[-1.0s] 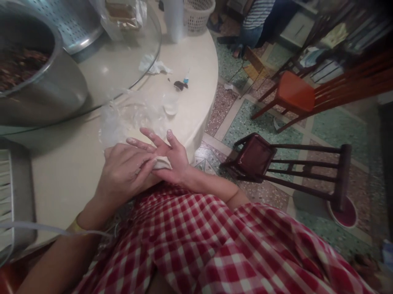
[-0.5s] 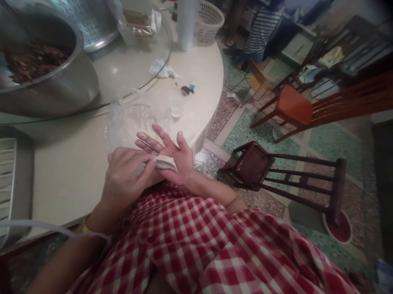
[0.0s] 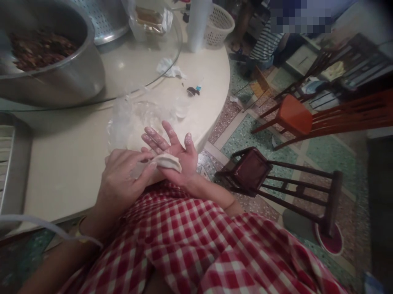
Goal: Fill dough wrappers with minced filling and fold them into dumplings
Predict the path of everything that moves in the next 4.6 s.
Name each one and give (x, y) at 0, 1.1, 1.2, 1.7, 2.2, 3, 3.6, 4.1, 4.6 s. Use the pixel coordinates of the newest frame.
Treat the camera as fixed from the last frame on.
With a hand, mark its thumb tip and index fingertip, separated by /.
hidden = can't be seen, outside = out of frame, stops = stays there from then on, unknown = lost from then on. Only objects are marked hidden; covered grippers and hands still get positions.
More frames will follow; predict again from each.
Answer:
folded white dumpling: (168, 163) (163, 165) (163, 166) (162, 166) (164, 167) (162, 163) (159, 162) (152, 171) (146, 171)
left hand: (152, 162)/(152, 161) (148, 163)/(150, 157) (150, 164)/(153, 160) (152, 165)/(155, 160) (156, 166)/(160, 160) (149, 163)/(154, 158) (144, 164)/(144, 163) (146, 174)/(152, 170) (140, 173)/(144, 168)
right hand: (187, 132)/(160, 122) (182, 132)/(154, 124) (180, 133)/(153, 125) (176, 135)/(151, 127) (171, 135)/(149, 129) (177, 134)/(156, 126) (176, 133)/(156, 125) (157, 137)/(130, 133) (148, 138)/(121, 134)

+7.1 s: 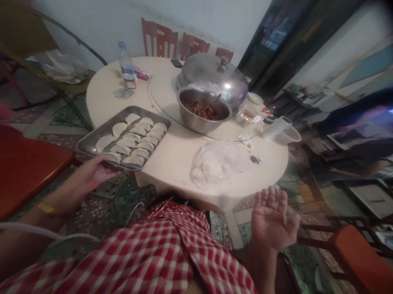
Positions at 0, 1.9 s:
metal tray of dumplings: (125, 138) (341, 164)
left hand: (114, 154)/(119, 157) (321, 179)/(311, 175)
right hand: (299, 212)/(283, 193) outside

